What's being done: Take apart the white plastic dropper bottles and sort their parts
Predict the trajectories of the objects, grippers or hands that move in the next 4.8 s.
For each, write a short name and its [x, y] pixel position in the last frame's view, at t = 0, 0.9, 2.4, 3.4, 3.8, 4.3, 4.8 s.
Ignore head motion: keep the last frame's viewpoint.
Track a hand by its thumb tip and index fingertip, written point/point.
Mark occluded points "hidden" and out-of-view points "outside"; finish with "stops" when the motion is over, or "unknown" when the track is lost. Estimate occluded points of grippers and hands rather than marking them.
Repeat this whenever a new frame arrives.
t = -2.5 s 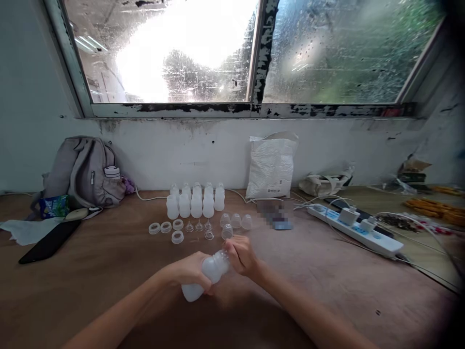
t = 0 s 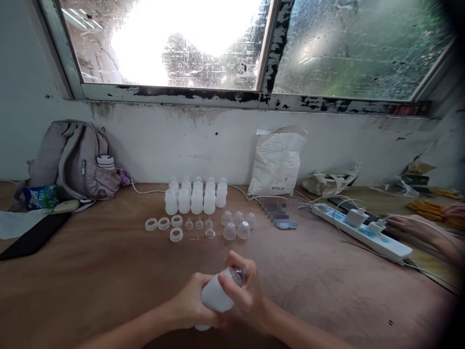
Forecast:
white plastic bottle: [214, 297] [186, 260] [154, 211] [157, 205] stops
white screw ring: [232, 278] [202, 237] [219, 245] [215, 258] [211, 262] [186, 251] [182, 248]
clear silicone nipple: [238, 276] [208, 229] [223, 241] [217, 253] [213, 259] [188, 250] [184, 247]
left hand: [227, 322]/[227, 304] [187, 264]/[202, 267] [155, 209]/[165, 208] [160, 201]/[151, 195] [205, 274]/[211, 254] [185, 259]/[190, 245] [180, 254]/[185, 243]
right hand: [219, 274]/[235, 280] [226, 239]/[228, 230] [227, 242]/[228, 238] [217, 259]/[214, 252] [217, 262]/[216, 257] [198, 254]/[191, 246] [192, 251]/[185, 245]

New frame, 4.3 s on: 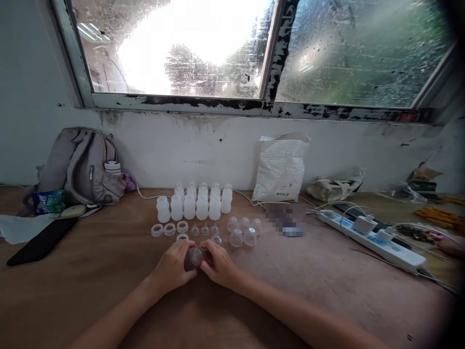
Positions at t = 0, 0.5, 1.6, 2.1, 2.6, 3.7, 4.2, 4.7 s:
white screw ring: [194, 258] [190, 255] [171, 241] [169, 241] [172, 241] stops
clear silicone nipple: [196, 257] [192, 254] [206, 239] stops
white plastic bottle: [226, 201] [226, 201] [226, 201] [226, 201] [226, 202] [218, 253] [211, 267] [210, 264]
clear dome cap: [228, 187] [228, 187] [228, 187] [228, 187] [228, 191] [244, 251] [240, 266] [239, 268]
white screw ring: [227, 192] [227, 192] [227, 192] [227, 192] [227, 194] [236, 250] [232, 266] [231, 267]
left hand: [193, 266]/[198, 251] [188, 262]/[192, 250] [170, 249]/[175, 236] [172, 248]/[167, 243] [176, 246]/[172, 243] [221, 277]/[217, 259] [219, 270]/[212, 261] [213, 253]/[209, 261]
right hand: [206, 262]/[199, 253] [199, 258]/[193, 252] [205, 240]/[202, 235] [204, 240]/[207, 235] [224, 195]/[224, 190] [238, 241]/[237, 248] [235, 243]/[242, 261] [245, 253]/[243, 269]

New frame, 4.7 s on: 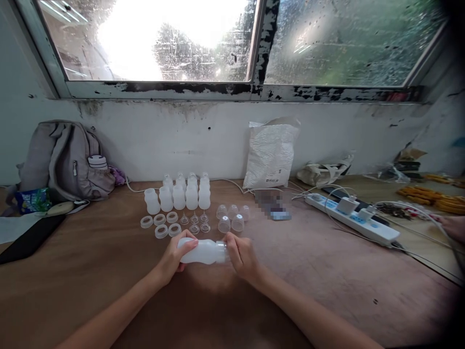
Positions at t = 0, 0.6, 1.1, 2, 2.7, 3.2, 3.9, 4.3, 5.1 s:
white plastic bottle: [198, 251] [195, 249] [188, 246] [177, 232] [179, 232] [189, 243] [201, 267] [209, 247] [204, 235]
clear dome cap: [222, 252] [221, 244] [213, 242] [244, 212] [252, 222] stops
white screw ring: [217, 252] [214, 245] [207, 243] [192, 223] [195, 223] [208, 241] [220, 289] [220, 259] [221, 237]
clear silicone nipple: [223, 252] [221, 244] [213, 242] [200, 218] [203, 219] [215, 240] hidden hidden hidden
left hand: [197, 240]/[194, 248] [188, 233]/[189, 253] [187, 233]/[186, 243] [167, 224]/[173, 234] [171, 225]/[175, 231] [185, 236]/[187, 233] [199, 265]/[197, 245] [217, 253]/[216, 239] [200, 221]/[199, 221]
right hand: [228, 239]/[226, 253] [222, 244]/[224, 235] [216, 237]/[214, 242] [242, 215]/[246, 206] [248, 223]/[252, 209] [221, 237]/[216, 239] [217, 296]/[213, 292] [214, 267]/[216, 259] [221, 236]/[218, 230]

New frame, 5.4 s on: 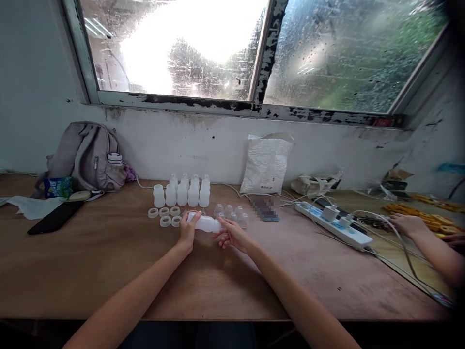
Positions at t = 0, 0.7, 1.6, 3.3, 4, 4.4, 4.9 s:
white plastic bottle: [203, 223] [203, 224] [206, 224] [214, 190] stops
white screw ring: [217, 226] [217, 227] [210, 236] [207, 229] [210, 224] [209, 226] [207, 228]
clear silicone nipple: hidden hidden [210, 232] [208, 227] [210, 222] [207, 225] [187, 218]
left hand: [200, 212]/[198, 213] [198, 211]/[197, 214] [193, 211]/[197, 215] [210, 230]/[209, 226] [206, 223]/[208, 224] [207, 221]/[206, 223] [189, 219]/[190, 216]
right hand: [219, 219]/[216, 224] [218, 223]/[215, 219] [215, 227]/[215, 218] [213, 188]/[218, 178] [206, 228]/[207, 220] [204, 230]/[206, 224] [202, 234]/[205, 226]

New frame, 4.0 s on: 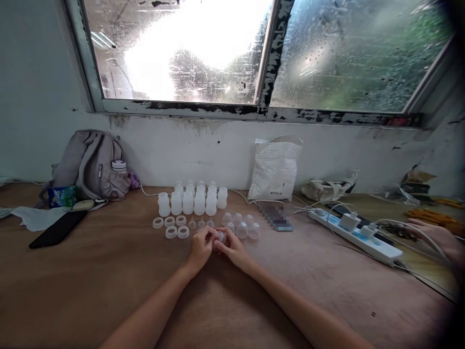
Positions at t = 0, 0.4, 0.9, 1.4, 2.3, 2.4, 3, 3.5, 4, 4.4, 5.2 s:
white screw ring: [219, 238] [219, 240] [217, 243] [214, 243] [213, 243] [212, 244] [154, 235] [157, 232] stops
clear silicone nipple: [219, 236] [217, 239] [194, 230] [190, 231] hidden hidden [192, 231] stops
white plastic bottle: [211, 190] [211, 190] [211, 190] [211, 190] [211, 190] [211, 190] [211, 190] [211, 190] [212, 190] [214, 175] [233, 244]
clear dome cap: [212, 184] [212, 184] [212, 184] [212, 184] [212, 184] [212, 184] [212, 184] [212, 184] [212, 174] [211, 165] [224, 213]
left hand: [215, 235]/[217, 236] [216, 234]/[215, 236] [196, 231]/[198, 227] [191, 232]/[192, 226] [209, 253]/[213, 238] [212, 253]/[217, 238] [155, 237]/[154, 225] [172, 211]/[172, 205] [218, 185]/[211, 183] [219, 170]/[215, 165] [225, 204]/[230, 205]
right hand: [216, 242]/[215, 232] [213, 245]/[215, 237] [212, 249]/[214, 239] [211, 248]/[210, 239] [212, 250]/[211, 237] [212, 250]/[210, 238] [212, 247]/[210, 241] [212, 247]/[209, 243] [213, 245]/[211, 243] [217, 241]/[215, 236] [237, 234]/[224, 240]

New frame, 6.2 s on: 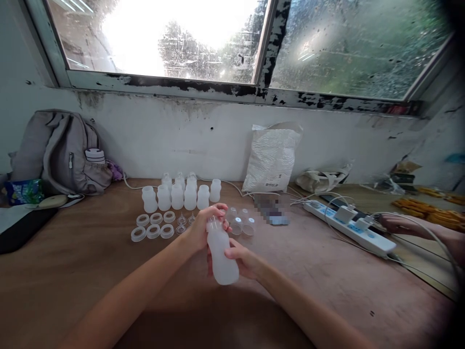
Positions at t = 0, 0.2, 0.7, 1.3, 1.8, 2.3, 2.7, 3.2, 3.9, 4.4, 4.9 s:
white plastic bottle: [223, 258] [221, 269] [218, 244] [229, 256] [225, 228] [223, 248] [225, 230] [220, 235] [227, 246] [198, 253] [192, 261]
clear dome cap: [215, 225] [216, 232] [215, 214] [218, 212] [217, 208] [213, 209] [215, 209] [224, 217] [232, 220] [233, 220] [227, 237]
left hand: [226, 216]/[227, 212] [227, 224]/[231, 217] [225, 213]/[225, 210] [230, 214]/[231, 200] [230, 212]/[223, 202] [229, 208]/[228, 211] [229, 206]/[225, 208] [227, 234]/[229, 223] [239, 251]/[237, 238] [211, 250]/[212, 244] [205, 259]/[207, 250]
right hand: [220, 257]/[210, 253] [222, 260]/[205, 262] [208, 251]/[213, 245] [233, 247]/[213, 251] [219, 235]/[224, 221] [216, 243]/[213, 241] [220, 235]/[224, 219] [214, 245]/[216, 221] [231, 224]/[230, 225] [232, 220]/[233, 215] [226, 238]/[226, 227]

